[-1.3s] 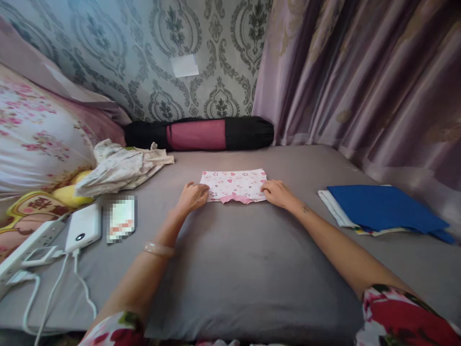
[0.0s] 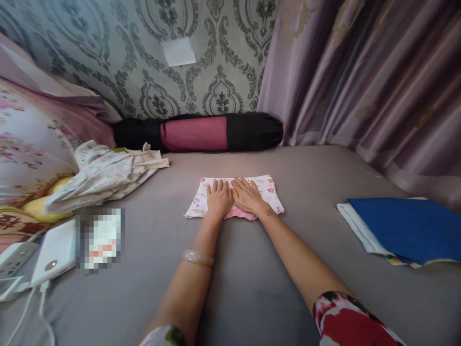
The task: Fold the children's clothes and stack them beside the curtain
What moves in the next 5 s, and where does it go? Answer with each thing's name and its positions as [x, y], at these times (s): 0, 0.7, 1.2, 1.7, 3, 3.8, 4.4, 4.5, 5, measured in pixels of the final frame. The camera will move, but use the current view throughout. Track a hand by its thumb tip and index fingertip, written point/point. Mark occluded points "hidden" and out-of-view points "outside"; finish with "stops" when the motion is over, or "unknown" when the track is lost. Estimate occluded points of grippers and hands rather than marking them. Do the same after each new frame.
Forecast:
left hand: [230, 190]/[227, 182] [224, 194]/[225, 184] [232, 191]/[229, 184] [226, 188]/[222, 180] [216, 188]/[213, 186] [207, 191]/[209, 183] [205, 191]/[207, 183] stops
right hand: [234, 191]/[232, 182] [230, 195]/[226, 185] [240, 192]/[239, 183] [246, 188]/[245, 178] [258, 183]/[263, 177] [255, 188]/[257, 180] [242, 192]/[245, 183] [242, 192]/[245, 183] [224, 191]/[229, 181]

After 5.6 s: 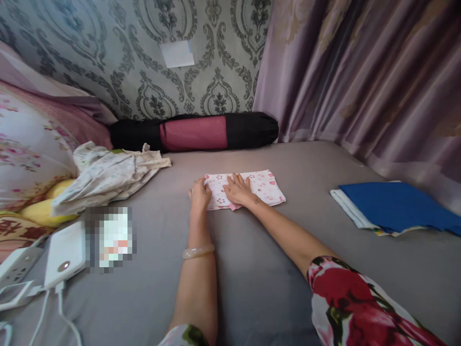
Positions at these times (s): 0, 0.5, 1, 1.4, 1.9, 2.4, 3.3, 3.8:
left hand: [206, 186]/[208, 179] [203, 185]/[204, 180] [197, 186]/[199, 180] [195, 186]/[197, 180] [194, 188]/[195, 179] [200, 184]/[202, 177] [225, 187]/[225, 181] [232, 188]/[229, 183]
right hand: [224, 185]/[228, 177] [218, 185]/[221, 177] [208, 186]/[211, 179] [208, 188]/[211, 180] [200, 187]/[202, 179] [211, 182]/[212, 175] [235, 184]/[234, 176] [243, 182]/[244, 175]

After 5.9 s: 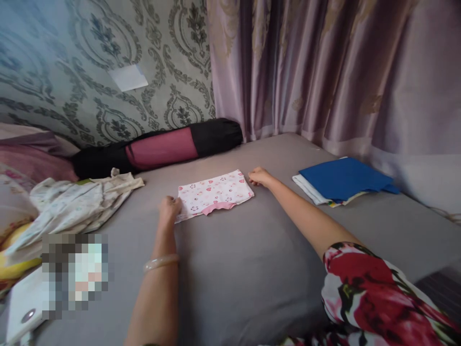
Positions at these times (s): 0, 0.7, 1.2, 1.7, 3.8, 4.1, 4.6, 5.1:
white child's top with pink print and pink collar: [215, 194] [212, 194] [212, 195] [231, 186] [342, 174] [340, 176] [336, 177] [332, 181]
left hand: [179, 199]/[177, 200] [184, 201]/[180, 203] [185, 202]/[179, 203] [200, 183]/[195, 186] [323, 188]/[302, 176] [326, 195]/[318, 185] [323, 197]/[315, 187] [263, 193]/[262, 188]
right hand: [247, 176]/[248, 181] [238, 181]/[240, 182] [239, 179]/[243, 180] [251, 172]/[259, 167] [371, 159]/[366, 157] [357, 162]/[357, 162] [356, 165]/[357, 165] [338, 159]/[336, 162]

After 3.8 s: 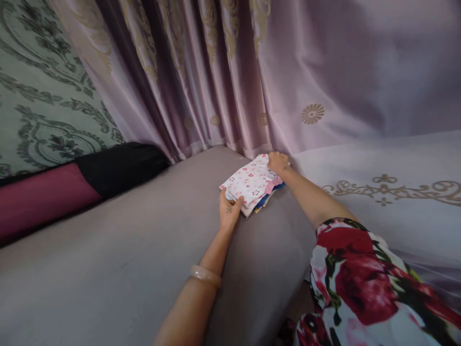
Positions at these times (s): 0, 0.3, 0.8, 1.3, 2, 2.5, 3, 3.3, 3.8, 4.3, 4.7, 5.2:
white child's top with pink print and pink collar: [252, 182] [252, 183] [250, 184] [252, 186] [253, 183] [232, 192] [207, 201] stops
cream long-sleeved child's shirt: outside outside outside outside outside outside outside outside outside outside outside [38, 241]
left hand: [243, 197]/[228, 189] [247, 203]/[241, 194] [246, 205]/[240, 195] [193, 220]/[193, 213] [120, 262]/[125, 253] [118, 261]/[124, 253] [119, 262]/[122, 259] [103, 272]/[110, 258] unknown
right hand: [272, 161]/[270, 159] [265, 165]/[266, 164] [265, 167]/[267, 166] [253, 165]/[254, 166] [232, 186]/[232, 179] unknown

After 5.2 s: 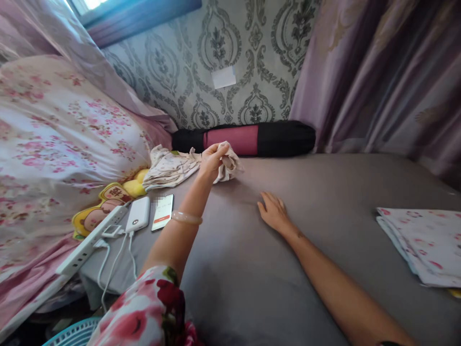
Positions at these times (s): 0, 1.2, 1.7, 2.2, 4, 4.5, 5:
cream long-sleeved child's shirt: [226, 163] [263, 182] [268, 182] [273, 199] [270, 152] [268, 158] [265, 151]
left hand: [231, 143]/[228, 146] [265, 197]/[262, 184] [239, 175]/[243, 176] [252, 180]/[250, 180] [238, 119]/[234, 123] [243, 119]/[240, 122] unknown
right hand: [261, 202]/[259, 193] [283, 182]/[282, 181] [300, 171]/[297, 169] [300, 180]/[296, 181] [314, 112]/[310, 118] [312, 116]/[309, 123] [309, 112]/[305, 118]

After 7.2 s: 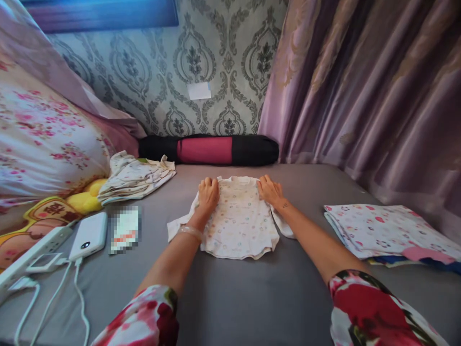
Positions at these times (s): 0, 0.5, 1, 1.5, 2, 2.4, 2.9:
cream long-sleeved child's shirt: [238, 217] [237, 215] [236, 210] [237, 211] [237, 211] [238, 209] [233, 205]
left hand: [216, 186]/[216, 186] [215, 182]/[215, 181] [217, 178]/[216, 179] [226, 178]/[226, 177] [226, 177]/[224, 178] [235, 179]/[235, 174] [258, 189]/[262, 187]
right hand: [258, 182]/[260, 183] [253, 181]/[255, 182] [251, 178]/[252, 179] [245, 177]/[246, 180] [247, 177]/[248, 177] [264, 180]/[263, 184] [285, 215]/[288, 216]

